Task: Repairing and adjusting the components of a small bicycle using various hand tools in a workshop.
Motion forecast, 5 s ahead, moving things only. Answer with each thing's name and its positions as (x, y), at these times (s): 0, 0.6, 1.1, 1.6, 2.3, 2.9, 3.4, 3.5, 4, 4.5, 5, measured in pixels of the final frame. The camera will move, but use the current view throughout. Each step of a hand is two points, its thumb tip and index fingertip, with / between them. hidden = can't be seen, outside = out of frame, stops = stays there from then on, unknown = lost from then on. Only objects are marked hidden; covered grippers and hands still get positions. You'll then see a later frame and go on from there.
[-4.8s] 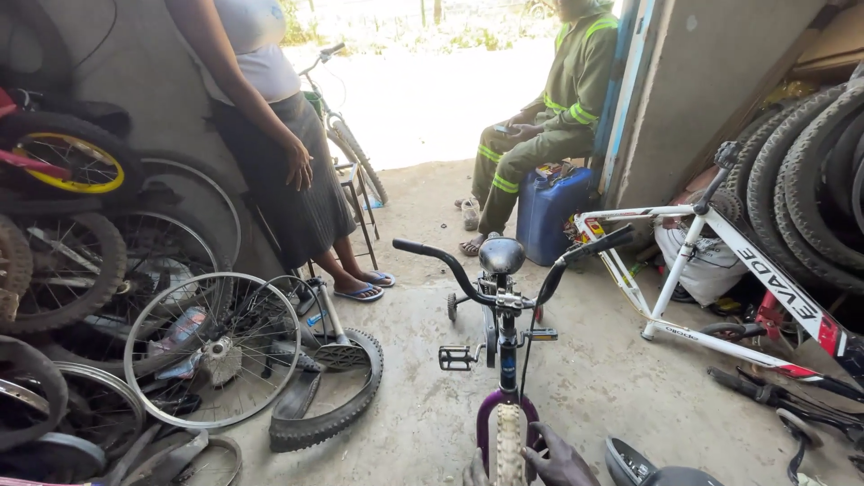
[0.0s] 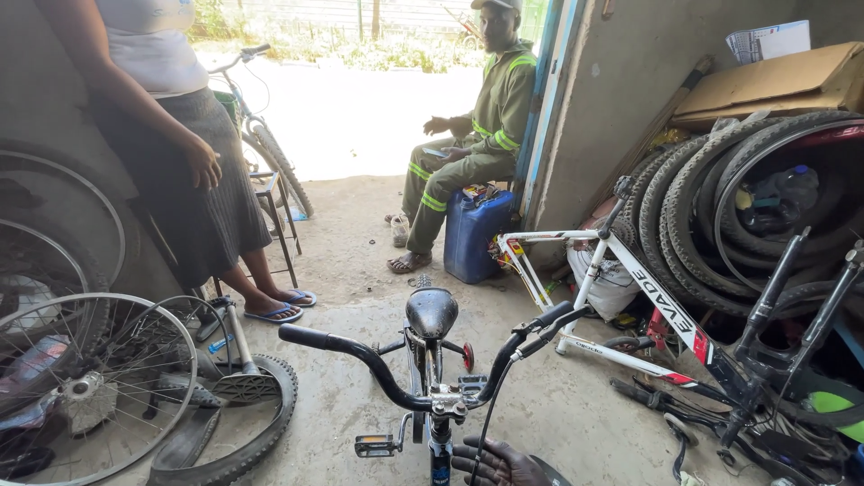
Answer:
small bicycle with purple fork: (440, 398) (440, 398) (440, 398) (439, 412) (433, 380) (423, 390) (411, 404) (409, 411) (417, 427) (431, 417) (448, 387)
right hand: (497, 442)/(470, 441) (499, 443)/(473, 440) (496, 444)/(479, 448) outside outside/(457, 484) outside/(448, 485) outside outside outside outside outside

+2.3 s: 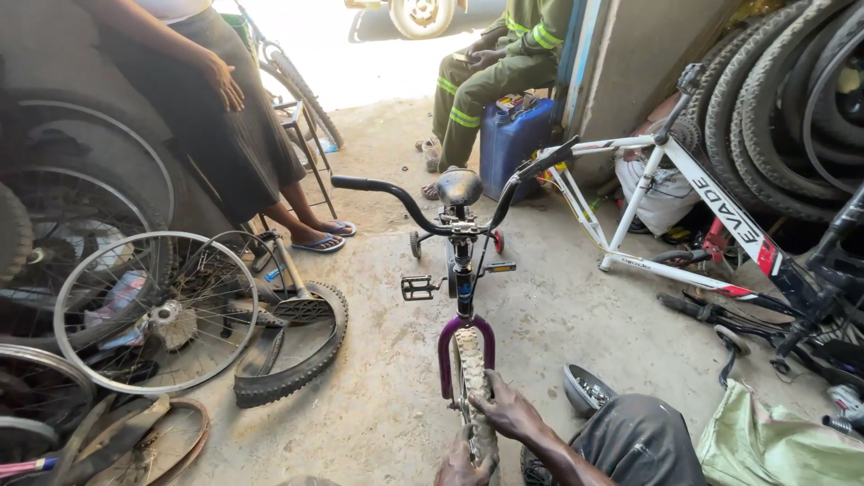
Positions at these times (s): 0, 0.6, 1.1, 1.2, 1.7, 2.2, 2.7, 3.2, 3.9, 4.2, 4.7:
small bicycle with purple fork: (463, 277) (454, 284) (443, 296) (441, 302) (450, 316) (463, 305) (478, 281) (473, 265) (471, 289) (473, 310) (476, 331)
left hand: (491, 455)/(469, 426) (482, 465)/(464, 442) (471, 468)/(451, 448) (467, 467)/(450, 447) (461, 456)/(445, 442) (472, 443)/(455, 437) (483, 459)/(464, 440) outside/(457, 469) (474, 459)/(446, 456) (455, 454)/(454, 453) (453, 440)/(455, 442)
right hand: (474, 398)/(489, 370) (471, 403)/(481, 371) (467, 437)/(482, 407) (471, 458)/(478, 425) (489, 456)/(498, 449) (470, 436)/(493, 455) (494, 393)/(504, 380) (478, 399)/(493, 382) unknown

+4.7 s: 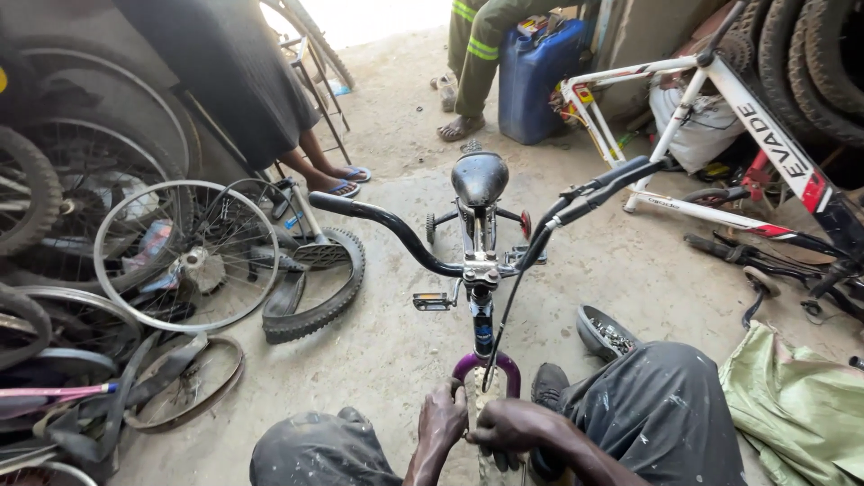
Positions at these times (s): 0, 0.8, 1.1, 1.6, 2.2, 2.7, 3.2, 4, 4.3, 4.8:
small bicycle with purple fork: (481, 290) (482, 289) (477, 269) (482, 262) (485, 255) (473, 248) (463, 242) stops
left hand: (460, 391)/(462, 392) (482, 338)/(470, 321) (475, 321)/(476, 312) (475, 332)/(468, 330) (467, 332)/(465, 327) (452, 310)/(462, 322) (451, 319)/(447, 295) (461, 320)/(449, 296) (461, 320)/(449, 295) (454, 319)/(451, 309)
right hand: (471, 441)/(490, 458) (482, 322)/(497, 280) (473, 308)/(490, 315) (466, 294)/(497, 271) (467, 298)/(478, 305) (460, 288)/(474, 285) (465, 289)/(471, 263) (467, 291)/(473, 268) (469, 291)/(473, 269) (476, 291)/(476, 273)

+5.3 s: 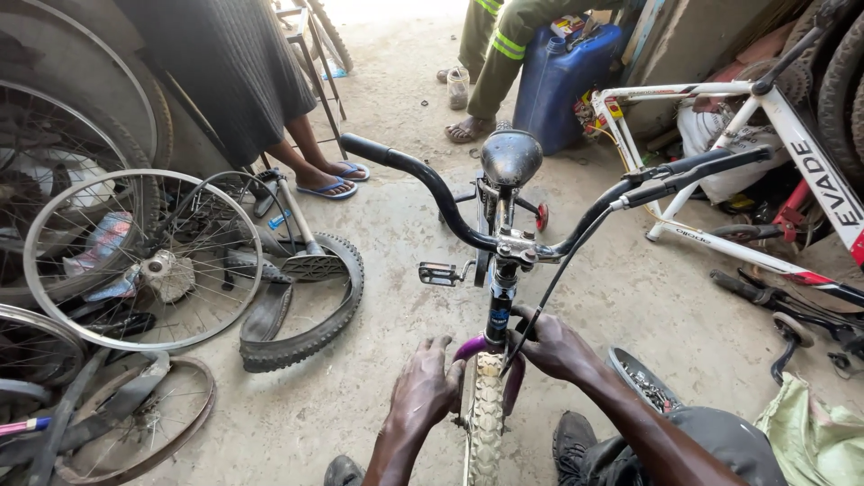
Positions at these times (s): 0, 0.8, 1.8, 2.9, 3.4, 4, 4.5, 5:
small bicycle with purple fork: (502, 277) (502, 278) (490, 280) (484, 290) (497, 285) (539, 297) (513, 281) (498, 272)
left hand: (461, 364)/(446, 338) (457, 360)/(443, 338) (460, 363)/(446, 340) (463, 359)/(450, 340) (466, 366)/(451, 347) (484, 431)/(462, 408) (498, 482)/(463, 450) (486, 477)/(460, 445)
right hand: (505, 336)/(506, 312) (510, 338)/(508, 312) (550, 281)/(553, 239) (542, 255)/(549, 252) (578, 369)/(563, 350) (664, 392)/(646, 382) (650, 410)/(631, 403) (618, 406)/(603, 401)

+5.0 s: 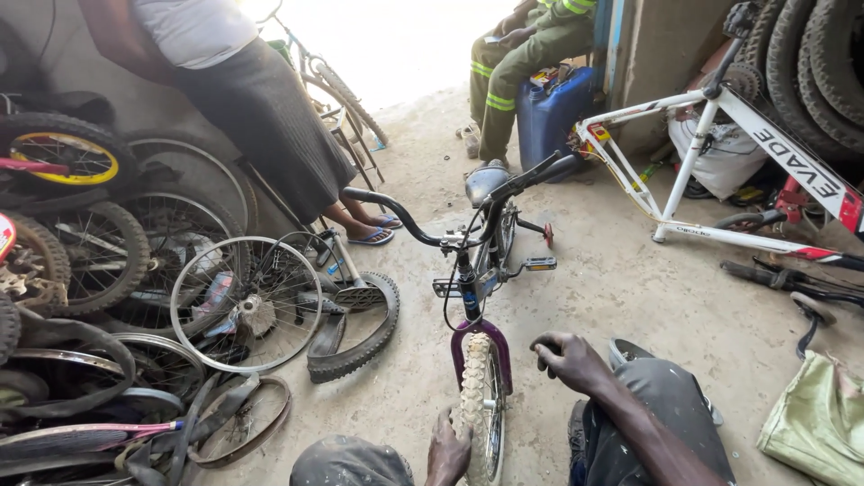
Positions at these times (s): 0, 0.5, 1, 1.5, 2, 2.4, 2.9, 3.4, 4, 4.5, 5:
black brake lever with cable: (520, 182) (520, 182) (520, 182) (520, 182) (520, 182) (520, 182) (520, 182) (520, 182) (514, 197) (527, 218) (524, 220)
left hand: (469, 427)/(452, 407) (453, 403)/(443, 388) (467, 401)/(456, 383) (465, 399)/(455, 383) (469, 402)/(459, 387) (481, 400)/(481, 390) (490, 402)/(490, 390) (489, 368)/(495, 373) (507, 167)/(510, 183) (502, 181)/(513, 217) (498, 198)/(498, 230)
right hand: (537, 351)/(532, 352) (513, 367)/(509, 368) (508, 364)/(506, 365) (506, 363)/(506, 368) (504, 361)/(504, 368) (486, 361)/(485, 369) (505, 357)/(502, 364) (492, 335)/(485, 333) (511, 159)/(508, 189) (518, 200)/(507, 224) (517, 205)/(508, 219)

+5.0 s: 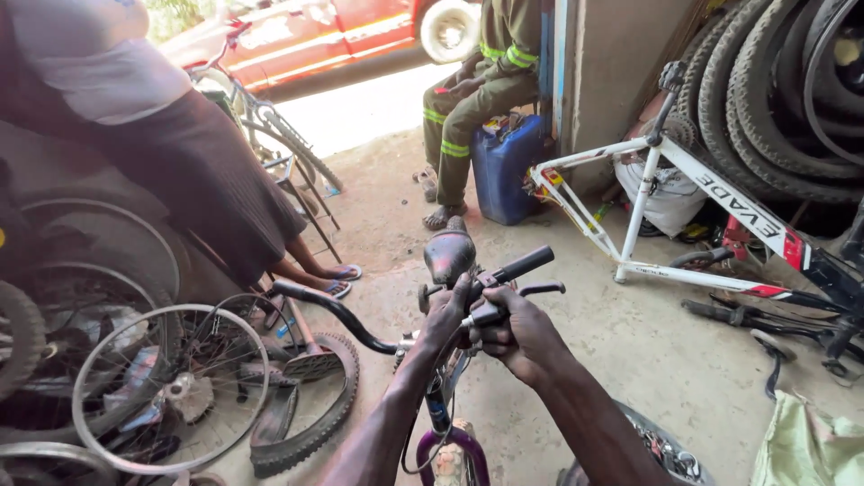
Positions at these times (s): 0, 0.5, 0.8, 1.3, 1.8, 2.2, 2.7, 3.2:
black brake lever with cable: (497, 308) (502, 309) (504, 321) (501, 325) (500, 307) (487, 290) (457, 287) (468, 270)
left hand: (463, 273)/(465, 310) (474, 279)/(480, 316) (469, 278)/(478, 317) (468, 282)/(475, 319) (462, 274)/(471, 309) (456, 262)/(463, 293) (479, 279)/(473, 270) (484, 282)/(468, 298)
right hand: (488, 291)/(479, 308) (493, 289)/(493, 307) (495, 298)/(486, 312) (495, 301)/(481, 333) (531, 286)/(485, 312) (482, 291)/(486, 311) (580, 262)/(559, 288) (542, 278)/(543, 257)

